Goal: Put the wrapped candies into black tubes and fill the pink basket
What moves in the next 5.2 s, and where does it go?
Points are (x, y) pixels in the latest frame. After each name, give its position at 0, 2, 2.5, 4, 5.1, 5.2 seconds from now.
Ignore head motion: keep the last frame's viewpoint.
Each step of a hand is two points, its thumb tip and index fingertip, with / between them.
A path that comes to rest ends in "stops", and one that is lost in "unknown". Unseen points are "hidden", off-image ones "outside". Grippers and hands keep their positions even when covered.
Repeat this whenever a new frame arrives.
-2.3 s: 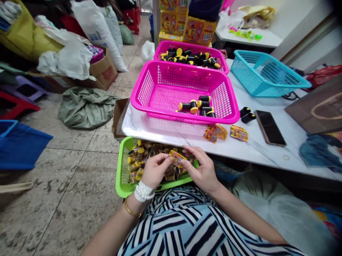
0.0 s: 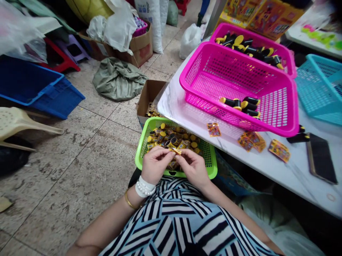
orange printed wrapper sleeve: (176, 150) (211, 145) (230, 153) (198, 193) (210, 195) (208, 200)
black tube with yellow cap: hidden (253, 149) (249, 159) (203, 195) (214, 198) (212, 203)
left hand: (175, 154)/(175, 154) (218, 136)/(204, 139) (235, 155)/(222, 150) (201, 194)/(199, 181) (221, 200)/(210, 183) (220, 206)/(210, 188)
right hand: (176, 156)/(177, 161) (246, 159)/(248, 143) (256, 166)/(249, 151) (208, 206)/(207, 198) (216, 203)/(214, 189) (217, 206)/(216, 191)

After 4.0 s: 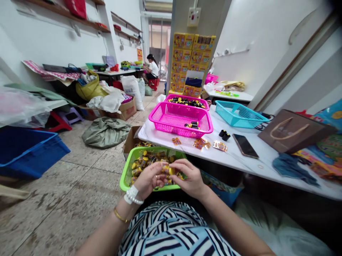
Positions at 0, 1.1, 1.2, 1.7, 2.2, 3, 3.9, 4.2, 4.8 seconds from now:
orange printed wrapper sleeve: (176, 141) (176, 141) (176, 141) (176, 141) (176, 140) (176, 140) (163, 163) (159, 165) (161, 165)
left hand: (166, 166)/(169, 167) (173, 161)/(173, 163) (172, 163)/(174, 166) (164, 162)/(166, 173) (161, 164)/(155, 161) (168, 146)/(167, 151) (159, 163)/(161, 164) (159, 163)/(159, 163) (159, 164)/(157, 169)
right hand: (173, 176)/(169, 167) (176, 171)/(174, 163) (176, 171)/(175, 164) (167, 176)/(166, 171) (177, 141)/(178, 140) (176, 141)/(176, 142) (167, 160)/(167, 165) (160, 166)/(163, 171) (184, 119)/(186, 120)

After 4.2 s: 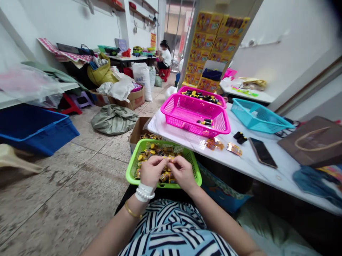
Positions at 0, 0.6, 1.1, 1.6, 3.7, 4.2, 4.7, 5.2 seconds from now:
orange printed wrapper sleeve: (169, 160) (171, 161) (168, 161) (170, 162) (159, 180) (166, 168) (174, 169) (177, 168)
black tube with yellow cap: hidden hidden (203, 110) (178, 163) hidden (174, 170) (175, 171) (176, 168)
left hand: (169, 159)/(169, 159) (169, 159)/(166, 164) (167, 157)/(163, 160) (171, 159)/(168, 162) (162, 171)/(161, 173) (164, 163)/(159, 160) (176, 168)/(174, 166) (179, 170)/(179, 163)
right hand: (169, 162)/(172, 167) (200, 113)/(202, 114) (201, 112)/(196, 108) (179, 166)/(177, 155) unknown

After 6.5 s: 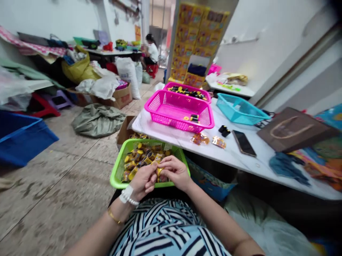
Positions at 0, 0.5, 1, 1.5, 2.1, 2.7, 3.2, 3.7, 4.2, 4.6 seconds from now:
orange printed wrapper sleeve: hidden hidden hidden hidden (197, 136) (197, 138) (179, 160) (173, 166) (171, 170) (168, 172)
black tube with yellow cap: hidden (195, 120) (196, 105) (185, 133) stops
left hand: (159, 163)/(159, 171) (162, 169)/(159, 165) (162, 167)/(160, 166) (164, 167)/(163, 166) (169, 168)/(168, 168) (173, 169)/(172, 170) (178, 165)/(176, 162) (173, 168)/(170, 171) (163, 167)/(163, 171) (166, 172)/(167, 173)
right hand: (162, 174)/(160, 168) (189, 113)/(191, 110) (195, 109)/(195, 103) (187, 136)/(190, 129) (197, 139)/(197, 138) (196, 139)/(194, 136) (187, 160)/(185, 157) (170, 172)/(173, 163) (177, 165)/(176, 173) (173, 169)/(172, 176)

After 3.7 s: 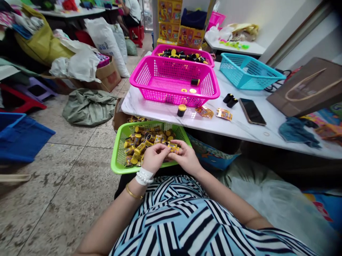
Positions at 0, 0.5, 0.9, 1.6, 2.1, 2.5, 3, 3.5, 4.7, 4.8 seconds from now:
orange printed wrapper sleeve: (173, 147) (171, 151) (168, 154) (161, 150) (163, 148) (161, 146) (163, 146) (166, 150) stops
black tube with yellow cap: (182, 110) (182, 110) (182, 110) (181, 110) (173, 141) (169, 145) (171, 147) (168, 150) (168, 152) (166, 154)
left hand: (172, 149)/(170, 152) (160, 150)/(161, 154) (165, 155)/(166, 155) (160, 150)/(159, 152) (158, 145)/(157, 146) (159, 143)/(158, 145) (160, 148)/(158, 143) (164, 148)/(166, 145) (165, 147)/(167, 154) (166, 145)/(167, 153)
right hand: (169, 154)/(172, 144) (176, 145)/(176, 154) (173, 150)/(172, 156) (177, 115)/(179, 108) (176, 143)/(175, 135) (169, 150)/(174, 142) (168, 155)/(173, 144) (171, 154)/(168, 148) stops

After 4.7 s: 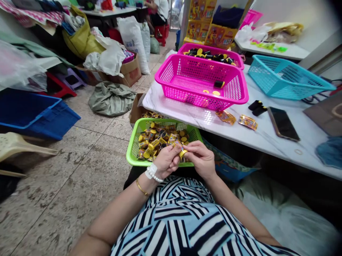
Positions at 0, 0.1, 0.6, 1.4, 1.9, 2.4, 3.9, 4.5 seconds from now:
orange printed wrapper sleeve: (180, 149) (179, 151) (181, 146) (182, 157) (182, 157) hidden hidden hidden
orange printed wrapper sleeve: hidden hidden hidden hidden hidden (225, 114) (180, 166) (171, 164)
black tube with yellow cap: (216, 94) (216, 94) (216, 94) (212, 90) (212, 114) (208, 116) stops
left hand: (181, 146)/(181, 154) (182, 145)/(181, 153) (184, 142)/(179, 149) (175, 137)/(164, 126) (174, 161)/(173, 151) (178, 181)/(183, 179) (171, 163)/(174, 167) (169, 161)/(168, 163)
right hand: (184, 155)/(184, 150) (185, 154)/(185, 150) (199, 143)/(196, 143) (212, 95)/(213, 90) (213, 114)/(215, 110) (226, 113)/(226, 112) (184, 160)/(188, 172) (173, 163)/(177, 171)

